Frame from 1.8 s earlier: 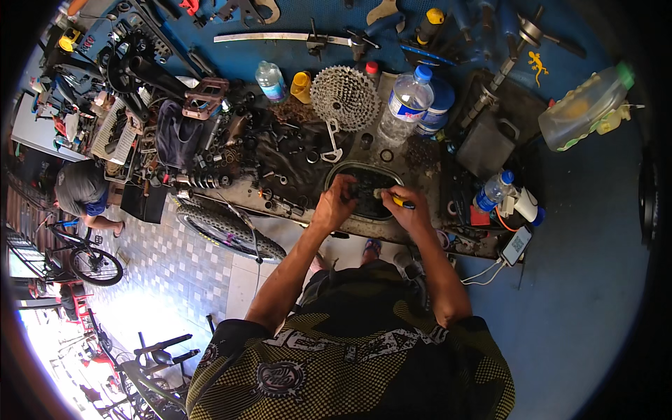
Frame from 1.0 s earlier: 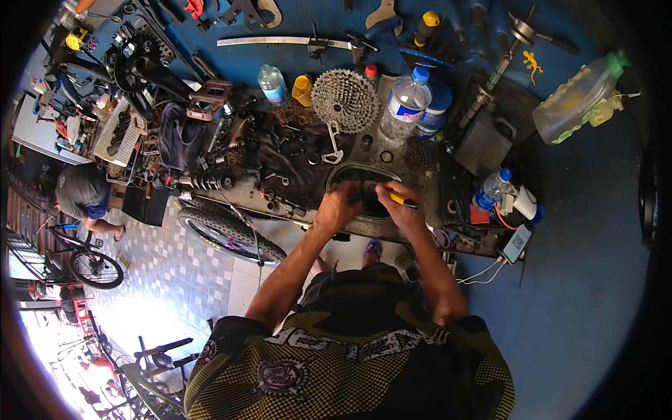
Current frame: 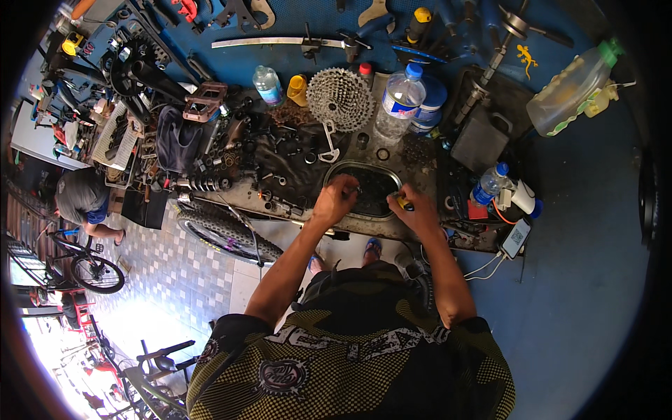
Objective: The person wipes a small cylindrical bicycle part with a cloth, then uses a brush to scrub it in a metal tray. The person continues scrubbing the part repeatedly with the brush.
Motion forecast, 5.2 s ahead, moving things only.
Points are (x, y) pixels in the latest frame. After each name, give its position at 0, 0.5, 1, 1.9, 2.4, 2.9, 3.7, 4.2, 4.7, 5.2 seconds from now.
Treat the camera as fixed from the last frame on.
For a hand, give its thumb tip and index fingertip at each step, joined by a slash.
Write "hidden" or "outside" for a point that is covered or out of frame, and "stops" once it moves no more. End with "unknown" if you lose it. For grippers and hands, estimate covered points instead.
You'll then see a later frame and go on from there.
yellow-handled brush: (403, 202) (400, 204) (405, 200) (392, 192) (400, 194) (395, 193) (431, 211) (435, 213) (426, 210) (411, 207)
small dark cylindrical bicycle part: (348, 191) (355, 182) (362, 186) (352, 191) (356, 190) (352, 187) (389, 170) (280, 155) hidden hidden
left hand: (354, 195)/(353, 180) (359, 188)/(353, 167) (363, 196)/(364, 173) (355, 201)/(350, 181) (358, 200)/(356, 178) (358, 197)/(354, 174) (388, 189)/(384, 161) (304, 170)/(291, 156) (253, 171)/(256, 161) (256, 190)/(257, 180)
right hand: (388, 200)/(400, 194) (387, 205)/(399, 198) (391, 196)/(400, 196) (376, 187)/(382, 191) (384, 191)/(390, 194) (379, 184)/(383, 189) (415, 199)/(416, 199) (421, 204)/(424, 203) (411, 203)/(414, 200) (398, 202)/(402, 198)

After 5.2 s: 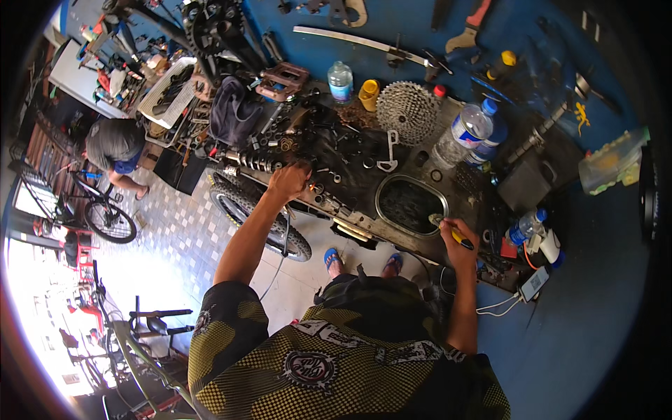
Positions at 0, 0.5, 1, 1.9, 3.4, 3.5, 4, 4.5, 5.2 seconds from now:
yellow-handled brush: (454, 233) (449, 226) (446, 220) (442, 215) (433, 220) (436, 219) (438, 221) (436, 219) (437, 226)
small dark metal bicycle part: (309, 168) (377, 183) (407, 203) (402, 204) stops
left hand: (307, 180)/(310, 171) (375, 192)/(379, 176) (407, 210)/(407, 194) (408, 211)/(407, 195) (403, 213)/(402, 200) (401, 209)/(401, 195) (404, 210)/(404, 196) stops
right hand: (443, 225)/(447, 222) (437, 214)/(436, 214) (433, 207)/(432, 212) (437, 204)/(431, 204) (421, 209)/(424, 212) (425, 206)/(426, 213) (428, 211)/(430, 217) (423, 207)/(425, 210) (428, 219)/(434, 219)

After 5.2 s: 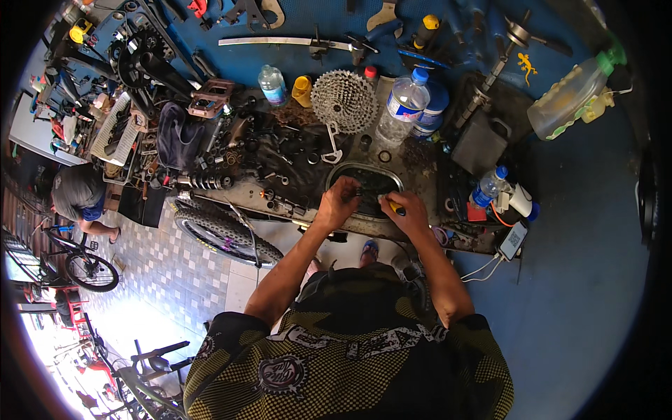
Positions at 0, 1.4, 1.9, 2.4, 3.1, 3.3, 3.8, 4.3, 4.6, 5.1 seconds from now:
yellow-handled brush: (394, 206) (422, 207) (415, 205) (414, 208) (378, 191) (385, 189) (386, 192) (390, 206) stops
small dark metal bicycle part: (352, 193) (362, 195) (275, 156) hidden hidden hidden hidden hidden hidden hidden
small black ring-shaped bicycle part: hidden hidden hidden (256, 172) (338, 186) (341, 187) (339, 188) (343, 187) (345, 185) (355, 191)
left hand: (359, 200)/(356, 186) (366, 193)/(362, 181) (282, 163)/(276, 154) (260, 185)/(259, 166) (346, 193)/(341, 173) (345, 197)/(345, 175) (343, 197)/(344, 175) (345, 193)/(342, 179) (354, 187)/(351, 179) (363, 193)/(362, 183)
right hand: (383, 200)/(389, 199) (409, 197)/(411, 198) (403, 196)/(405, 196) (400, 199)/(403, 197) (359, 183)/(364, 182) (367, 179)/(371, 187) (365, 181)/(369, 185) (378, 201)/(384, 202) (378, 204)/(383, 204) (382, 200)/(390, 203)

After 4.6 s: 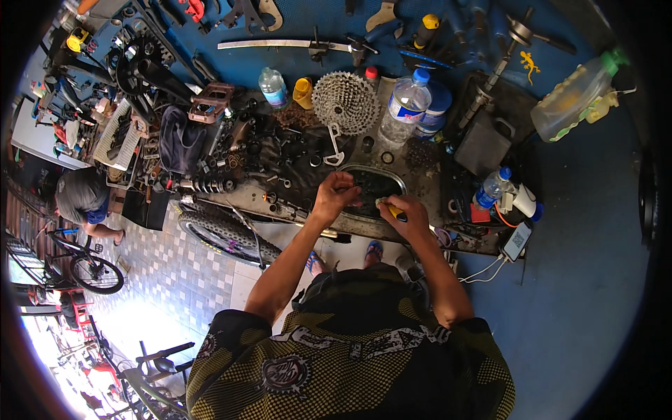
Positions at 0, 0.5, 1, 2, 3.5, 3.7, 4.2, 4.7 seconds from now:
yellow-handled brush: (394, 210) (397, 205) (407, 202) (395, 196) (397, 195) (396, 197) (397, 199) (389, 198)
small black ring-shaped bicycle part: (348, 187) (358, 193) (363, 196) (356, 193) (358, 181) (355, 180) (354, 179) (350, 183)
left hand: (357, 189)/(354, 181) (367, 195)/(365, 184) (361, 211)/(373, 194) (360, 199)/(356, 187) (359, 191)/(355, 174) stops
right hand: (381, 207)/(386, 206) (385, 202)/(393, 204) (393, 199)/(400, 200) (378, 188)/(384, 194) (382, 184)/(386, 193) (382, 185)/(385, 194) (383, 194)/(386, 197) (374, 190)/(377, 186)

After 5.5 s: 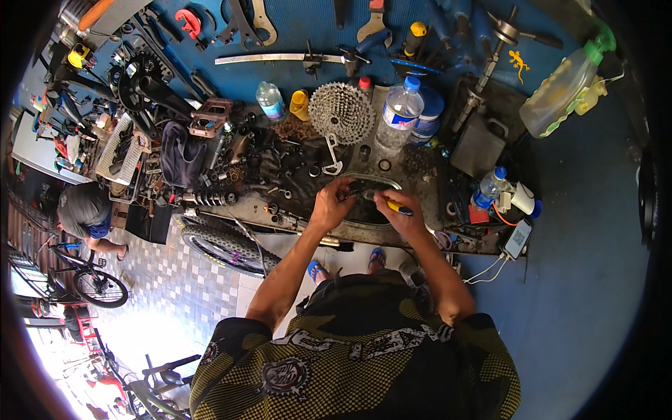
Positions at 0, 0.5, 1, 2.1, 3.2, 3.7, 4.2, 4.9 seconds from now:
yellow-handled brush: (391, 203) (383, 209) (391, 203) (415, 213) (424, 218) (417, 218) (421, 223) (392, 207)
small black ring-shaped bicycle part: (348, 191) (348, 194) (344, 193) (372, 172) (286, 155) hidden hidden hidden
tiny dark bicycle fitting: hidden hidden hidden hidden hidden hidden (270, 132) (345, 193)
left hand: (354, 199)/(349, 181) (355, 200)/(351, 181) (351, 199)/(345, 186) (380, 187)/(372, 159) (293, 160)/(284, 149) (279, 168)/(271, 155) (275, 153)/(280, 147) (346, 192)/(346, 186)
right hand: (376, 199)/(381, 198) (367, 205)/(371, 197) (374, 195)/(376, 193) (403, 203)/(401, 209) (412, 211)/(413, 214) (405, 213)/(407, 212) (408, 217)/(411, 217) (377, 200)/(378, 198)

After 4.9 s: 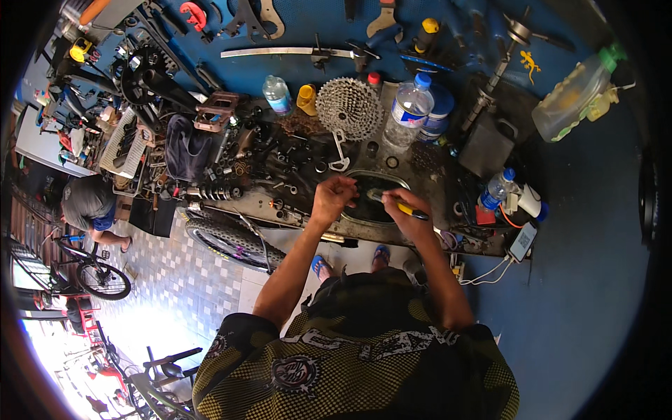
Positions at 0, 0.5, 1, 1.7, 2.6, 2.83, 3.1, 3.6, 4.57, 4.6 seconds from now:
tiny dark bicycle fitting: (352, 190) (368, 195) (357, 194) (335, 145) hidden hidden hidden hidden hidden hidden
left hand: (353, 189)/(353, 183) (367, 199)/(368, 191) (357, 196)/(357, 187) (347, 156)/(345, 149) (360, 194)/(361, 184) (360, 196)/(363, 188) (361, 196)/(365, 186) (361, 194)/(363, 186) (364, 201)/(362, 185) (364, 203)/(362, 185)
right hand: (384, 198)/(386, 196) (382, 201)/(384, 201) (389, 207)/(392, 204) (395, 200)/(400, 196) (392, 199)/(398, 199) (382, 183)/(382, 192) (384, 187)/(388, 194) (384, 190)/(387, 198) (384, 195)/(384, 194) (385, 195)/(386, 194)

